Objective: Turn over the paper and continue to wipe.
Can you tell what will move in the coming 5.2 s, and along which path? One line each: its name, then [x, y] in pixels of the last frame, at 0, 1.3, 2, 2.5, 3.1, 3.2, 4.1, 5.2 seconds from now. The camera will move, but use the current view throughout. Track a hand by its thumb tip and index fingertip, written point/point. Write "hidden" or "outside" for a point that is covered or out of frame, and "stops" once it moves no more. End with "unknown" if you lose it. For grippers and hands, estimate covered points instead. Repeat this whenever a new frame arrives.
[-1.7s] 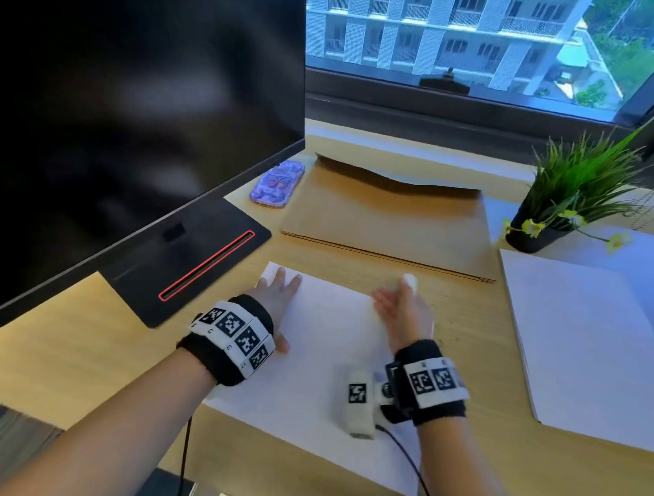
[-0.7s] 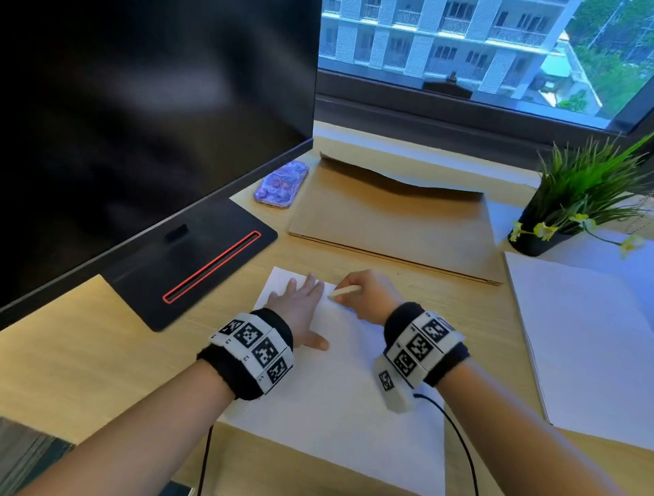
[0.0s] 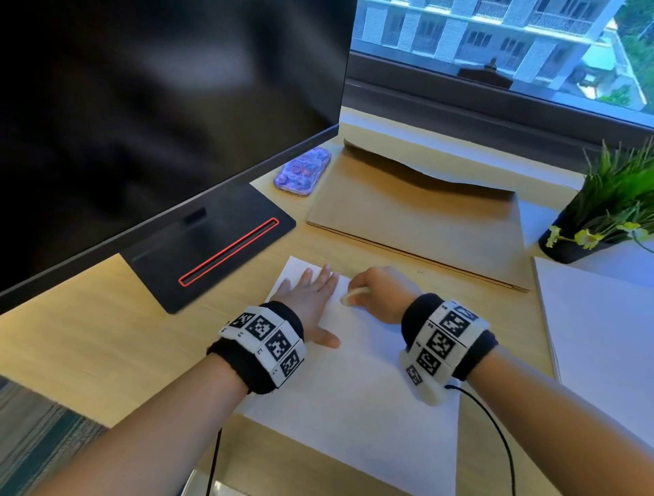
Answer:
white eraser: [355, 296] [350, 279] [350, 278] [365, 293] [356, 278] [367, 289] [370, 295] [354, 332]
left hand: [338, 342]/[335, 273] [338, 345]/[337, 274] [338, 344]/[338, 273] [338, 346]/[340, 274] [338, 345]/[341, 274] [338, 345]/[340, 274] [337, 345]/[339, 272] [342, 363]/[342, 278]
right hand: [348, 294]/[347, 297] [349, 274]/[344, 268] [348, 273]/[340, 267] [362, 291]/[357, 289] [355, 274]/[346, 265] [367, 287]/[359, 281] [366, 293]/[359, 289] [348, 327]/[350, 338]

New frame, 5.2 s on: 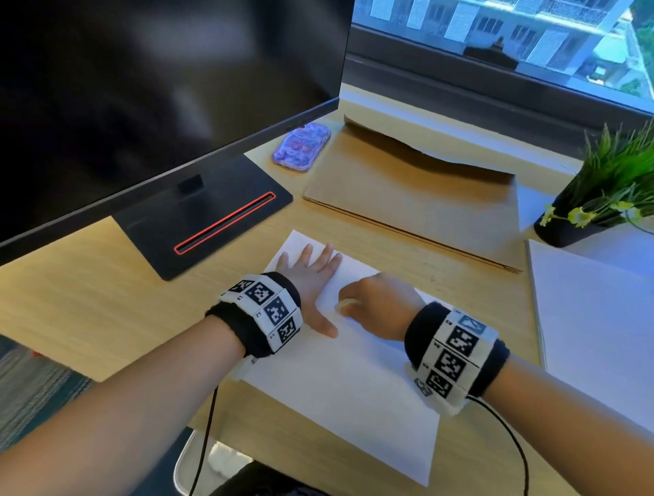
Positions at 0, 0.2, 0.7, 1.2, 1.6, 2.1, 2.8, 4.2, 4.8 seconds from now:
white eraser: [346, 305] [351, 281] [356, 275] [341, 313] [341, 304] [344, 280] [340, 280] [349, 316] [339, 252]
left hand: [334, 335]/[337, 254] [333, 335]/[336, 253] [333, 335]/[337, 253] [334, 335]/[336, 253] [334, 334]/[336, 253] [335, 334]/[337, 253] [335, 335]/[337, 253] [323, 325]/[330, 253] [321, 325]/[318, 247]
right hand: [341, 299]/[343, 311] [341, 279]/[341, 284] [348, 277]/[347, 283] [338, 309]/[344, 309] [338, 295]/[340, 299] [342, 273]/[346, 271] [341, 271]/[344, 281] [345, 310]/[350, 313] [345, 242]/[345, 245]

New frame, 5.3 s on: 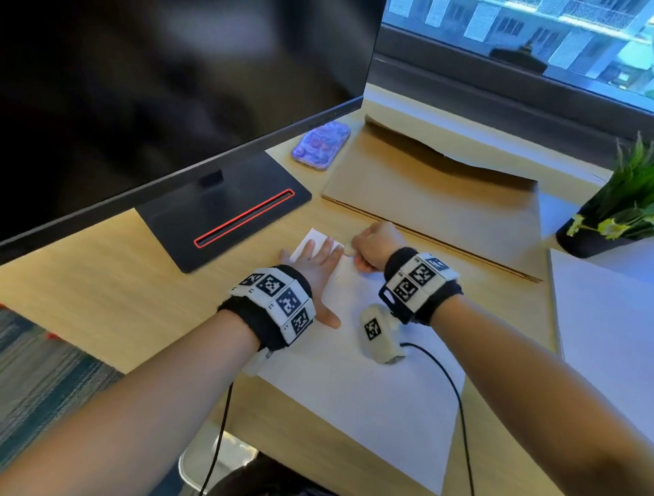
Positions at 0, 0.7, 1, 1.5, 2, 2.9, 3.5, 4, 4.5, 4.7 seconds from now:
white eraser: [350, 251] [353, 272] [354, 282] [377, 248] [363, 267] [363, 261] [375, 271] [381, 271] [375, 257] [366, 270]
left hand: [338, 324]/[338, 245] [337, 324]/[337, 245] [339, 323]/[336, 244] [343, 316]/[345, 248] [349, 306]/[344, 244] [347, 311]/[342, 242] stops
right hand: [357, 242]/[357, 252] [358, 263]/[358, 272] [355, 272]/[358, 281] [368, 250]/[371, 248] [358, 266]/[356, 261] [361, 256]/[356, 253] [379, 266]/[368, 263] [383, 263]/[373, 260] [378, 257]/[366, 251] [369, 270]/[359, 268]

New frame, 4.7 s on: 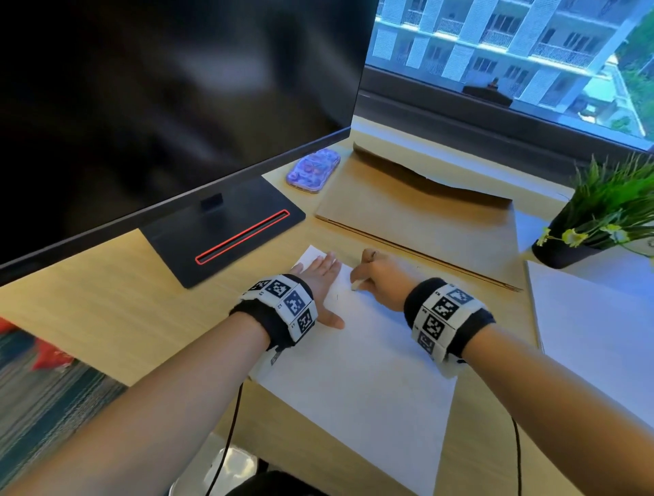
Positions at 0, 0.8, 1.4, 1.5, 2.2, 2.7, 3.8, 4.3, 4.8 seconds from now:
white eraser: [359, 283] [343, 298] [347, 284] [343, 290] [332, 298] [334, 304] [334, 318] [353, 282] [411, 318]
left hand: [344, 323]/[337, 258] [324, 335]/[340, 265] [324, 334]/[339, 263] [325, 335]/[340, 262] [324, 337]/[337, 260] [325, 337]/[333, 258] [325, 337]/[331, 258] [329, 338]/[333, 259] [329, 305]/[327, 252]
right hand: [361, 283]/[351, 282] [343, 297]/[344, 299] [346, 280]/[350, 282] [342, 289]/[346, 293] [332, 294]/[335, 293] [332, 297]/[336, 297] [332, 314]/[336, 313] [355, 270]/[357, 275] [409, 308]/[401, 307]

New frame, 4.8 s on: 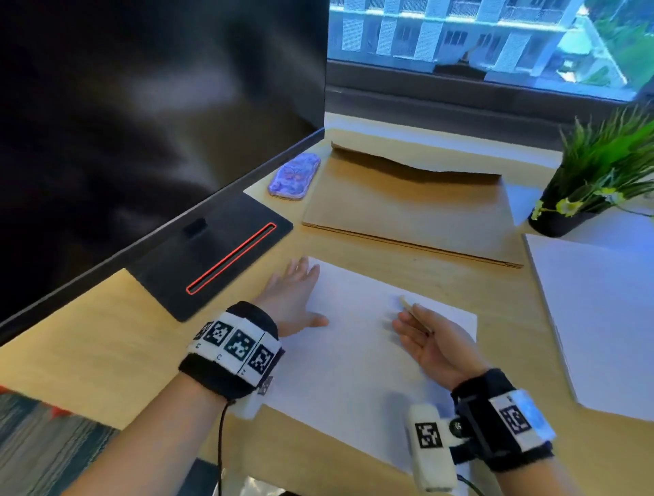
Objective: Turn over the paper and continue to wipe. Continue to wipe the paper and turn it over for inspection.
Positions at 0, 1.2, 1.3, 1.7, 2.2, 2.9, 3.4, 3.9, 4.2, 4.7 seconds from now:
white eraser: [415, 315] [420, 316] [420, 317] [420, 314] [420, 316] [419, 316] [384, 301] [362, 285] [356, 286] [328, 289]
left hand: [329, 314]/[320, 259] [404, 332]/[389, 285] [409, 336]/[397, 295] [404, 352]/[394, 306] [373, 313]/[336, 271] [368, 312]/[334, 271] [285, 265]/[283, 274] [359, 357]/[353, 298] [327, 330]/[313, 272] [314, 337]/[316, 267]
right hand: [412, 305]/[403, 305] [420, 305]/[414, 312] [420, 305]/[412, 311] [420, 305]/[407, 307] [420, 307]/[411, 308] [420, 307]/[409, 308] [384, 297]/[377, 297] [356, 279]/[353, 284] [354, 282]/[355, 286] [319, 290]/[320, 291]

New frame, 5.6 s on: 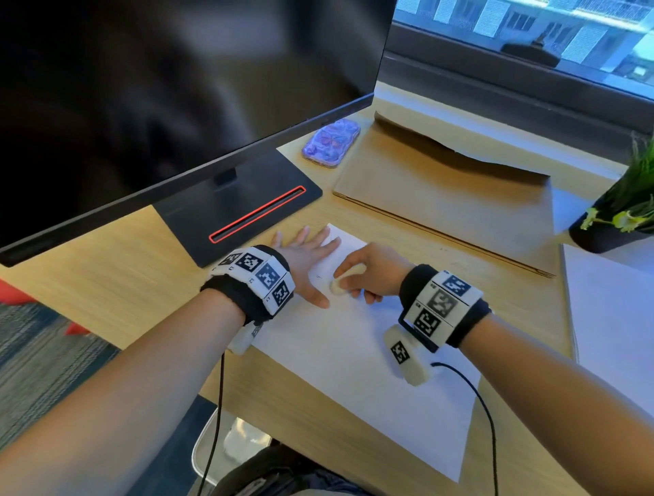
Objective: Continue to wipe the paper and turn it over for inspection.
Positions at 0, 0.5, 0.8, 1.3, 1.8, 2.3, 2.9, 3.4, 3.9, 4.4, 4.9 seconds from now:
white eraser: [345, 279] [354, 254] [349, 264] [354, 259] [352, 271] [350, 288] [378, 263] [361, 236] [371, 214] [356, 240] [363, 255]
white sheet of paper: [367, 337] [367, 337] [367, 337] [367, 337] [367, 337] [367, 337] [378, 343] [377, 337] [382, 339] [379, 345] [379, 345]
left hand: [326, 306]/[336, 237] [326, 307]/[337, 238] [327, 307]/[336, 237] [326, 307]/[337, 238] [327, 308]/[337, 237] [328, 308]/[338, 238] [355, 293]/[343, 240] [338, 297]/[354, 247] [343, 311]/[369, 258] [341, 316]/[368, 260] [341, 318]/[371, 264]
right hand: [338, 278]/[334, 275] [349, 249]/[344, 245] [343, 260]/[338, 257] [346, 257]/[341, 254] [343, 274]/[338, 271] [340, 287]/[336, 287] [366, 263]/[371, 268] [354, 232]/[353, 232] [365, 211]/[361, 209] [352, 237]/[347, 237] [357, 252]/[351, 252]

